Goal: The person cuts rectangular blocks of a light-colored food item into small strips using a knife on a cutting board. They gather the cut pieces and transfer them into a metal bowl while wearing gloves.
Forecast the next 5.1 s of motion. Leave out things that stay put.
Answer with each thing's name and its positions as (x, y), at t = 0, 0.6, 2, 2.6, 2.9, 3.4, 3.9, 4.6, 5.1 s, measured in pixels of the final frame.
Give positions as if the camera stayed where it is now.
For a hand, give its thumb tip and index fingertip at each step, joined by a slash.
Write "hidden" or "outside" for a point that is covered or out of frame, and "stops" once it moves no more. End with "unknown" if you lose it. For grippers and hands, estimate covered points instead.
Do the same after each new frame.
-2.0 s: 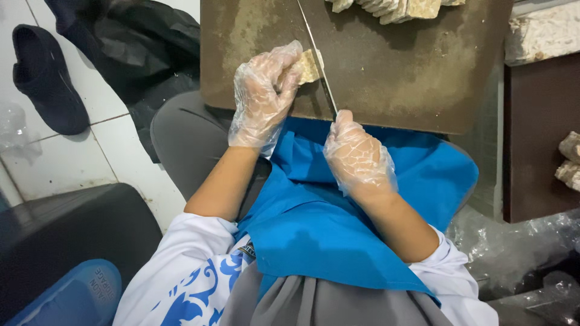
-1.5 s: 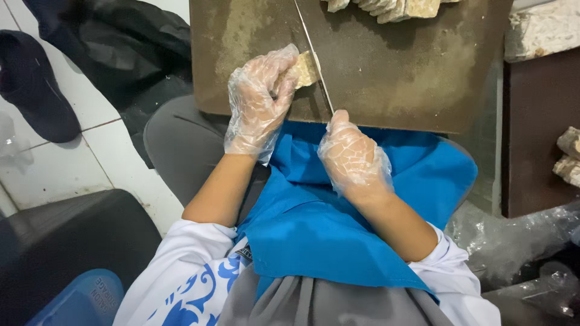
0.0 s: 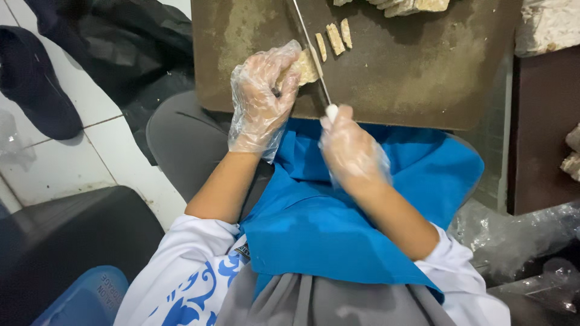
white-handled kitchen knife: (315, 62) (314, 65) (310, 55) (303, 48) (304, 61) (301, 51) (301, 66) (295, 65) (298, 51)
small stack of beige tempeh slices: (304, 69) (304, 69) (299, 65) (299, 67) (298, 69) (295, 69) (298, 73) (295, 70) (291, 70)
left hand: (296, 73)/(295, 53) (291, 69)/(292, 53) (287, 65)/(287, 51) (284, 65)/(286, 51) (284, 67)/(286, 52) (283, 64)/(283, 54) (285, 65)/(285, 52) (283, 64)/(281, 53) (277, 57)/(278, 48)
right hand: (324, 121)/(340, 122) (328, 127)/(344, 129) (321, 115)/(337, 116) (315, 109)/(331, 109) (317, 122)/(333, 122) (313, 109)/(328, 111) (316, 126)/(331, 125) (312, 123)/(329, 123) (309, 107)/(323, 107)

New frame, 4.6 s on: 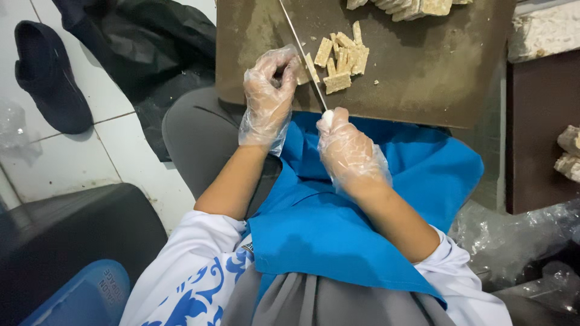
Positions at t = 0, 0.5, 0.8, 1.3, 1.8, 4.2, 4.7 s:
white-handled kitchen knife: (306, 65) (309, 52) (307, 64) (307, 51) (307, 64) (330, 79) (345, 50)
small stack of beige tempeh slices: (304, 71) (300, 70) (304, 69) (301, 71) (304, 69) (348, 49) (362, 41)
small stack of beige tempeh slices: hidden hidden hidden hidden hidden outside (303, 46)
left hand: (295, 64)/(293, 53) (289, 57)/(290, 48) (293, 62)/(292, 54) (290, 58)/(291, 51) (295, 65)/(294, 57) outside (294, 66)/(294, 32)
right hand: (321, 122)/(336, 123) (318, 107)/(331, 107) (320, 119)/(333, 121) (316, 108)/(328, 107) (321, 124)/(332, 125) (349, 132)/(350, 133) (348, 111)/(353, 115)

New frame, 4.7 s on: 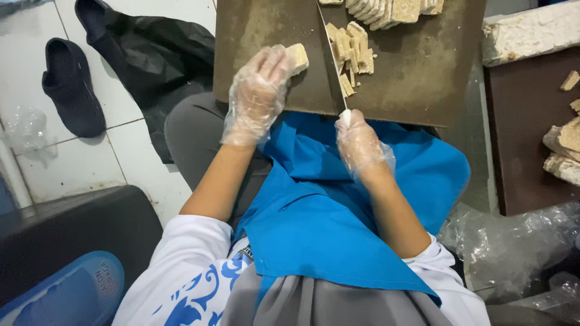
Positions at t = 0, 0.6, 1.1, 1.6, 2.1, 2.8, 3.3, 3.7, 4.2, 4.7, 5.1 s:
white-handled kitchen knife: (334, 63) (310, 63) (312, 65) (314, 67) (309, 71) (304, 63) (299, 57) (300, 66) (302, 60) (291, 59) (296, 65)
small stack of beige tempeh slices: (350, 54) (340, 48) stops
small stack of beige tempeh slices: (294, 60) (290, 70) (290, 69) (289, 69) (289, 68) (289, 68) (286, 72) (287, 71) (289, 68) (287, 70) (287, 72)
left hand: (286, 79)/(284, 47) (294, 87)/(275, 37) (299, 89)/(285, 44) (292, 77)/(282, 51) (286, 77)/(281, 55) (284, 77)/(281, 54) (281, 73)/(279, 56) (281, 73)/(280, 59) stops
right hand: (340, 120)/(345, 124) (321, 121)/(329, 121) (324, 119)/(333, 120) (324, 122)/(334, 121) (323, 126)/(333, 128) (313, 110)/(328, 111) (309, 105)/(325, 107) (313, 116)/(328, 118) (311, 111)/(326, 111) (306, 111)/(322, 112) (309, 115)/(325, 116)

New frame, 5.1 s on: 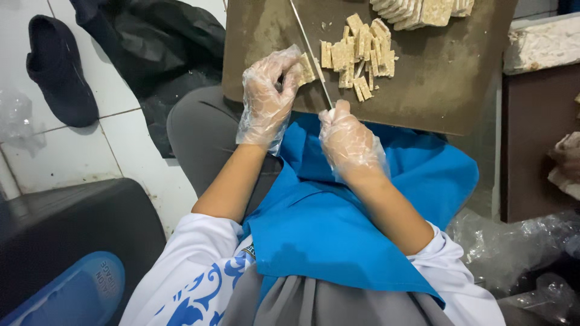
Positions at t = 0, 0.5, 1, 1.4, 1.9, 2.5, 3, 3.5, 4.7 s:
white-handled kitchen knife: (314, 60) (307, 53) (308, 59) (310, 56) (302, 52) (304, 65) (307, 58) (296, 59) (288, 53)
small stack of beige tempeh slices: (305, 69) (303, 69) (307, 67) (304, 65) (298, 68) (300, 70) (299, 65) (298, 71) (292, 64)
right hand: (323, 114)/(339, 115) (316, 104)/(332, 105) (317, 113)/(331, 113) (319, 110)/(333, 111) (313, 103)/(328, 106) (316, 117)/(331, 118) (318, 113)/(332, 114) (309, 111)/(325, 113) (303, 106)/(319, 106)

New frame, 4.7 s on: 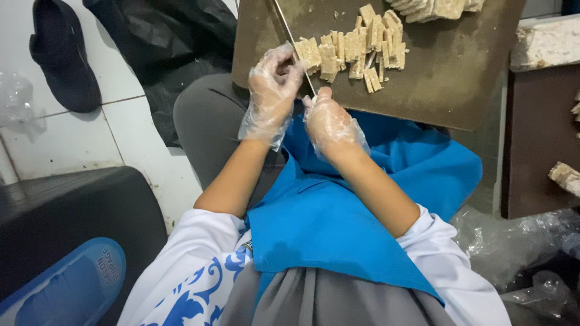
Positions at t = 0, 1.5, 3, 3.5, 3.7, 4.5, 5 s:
white-handled kitchen knife: (295, 49) (457, 43) (343, 47) (343, 50) (343, 51) (385, 71) (404, 65)
small stack of beige tempeh slices: (301, 60) (377, 45) (377, 45) (377, 45) (377, 45) hidden hidden
small stack of beige tempeh slices: hidden outside (322, 60) (327, 60) (328, 59) hidden hidden
left hand: (302, 64)/(297, 49) outside (319, 81)/(316, 36) (330, 80)/(326, 38) (329, 83)/(324, 32) (379, 65)/(401, 48) (415, 51)/(416, 42)
right hand: (308, 103)/(324, 104) (438, 72)/(424, 77) (343, 109)/(351, 108) (343, 106)/(353, 106) (345, 105)/(357, 107) (379, 113)/(396, 104) (399, 113)/(421, 105)

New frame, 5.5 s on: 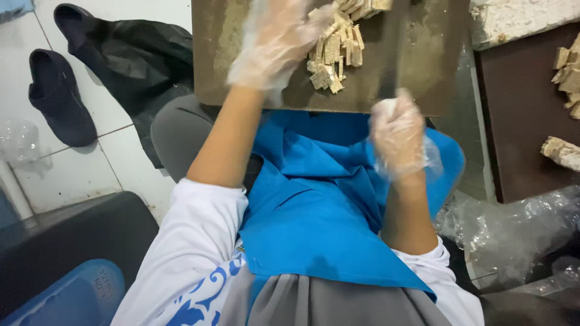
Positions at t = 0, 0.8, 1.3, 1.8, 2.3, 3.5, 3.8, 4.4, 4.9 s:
white-handled kitchen knife: (392, 54) (289, 65) (287, 66) (277, 55) (276, 53) (273, 54) (272, 50) (272, 56) (271, 58)
left hand: (329, 19)/(303, 3) (269, 73)/(268, 48) (270, 70)/(268, 44) (264, 60)/(262, 45) (263, 65)/(264, 48) (258, 61)/(259, 48) (259, 58)/(261, 48) (259, 65)/(259, 54) (257, 66)/(255, 55)
right hand: (381, 105)/(388, 94) (302, 116)/(315, 120) (300, 121)/(311, 124) (292, 109)/(303, 107) (291, 105)/(300, 103) (290, 108)/(298, 105) (287, 102)/(298, 101) (288, 106)/(298, 105) (288, 107)/(298, 108)

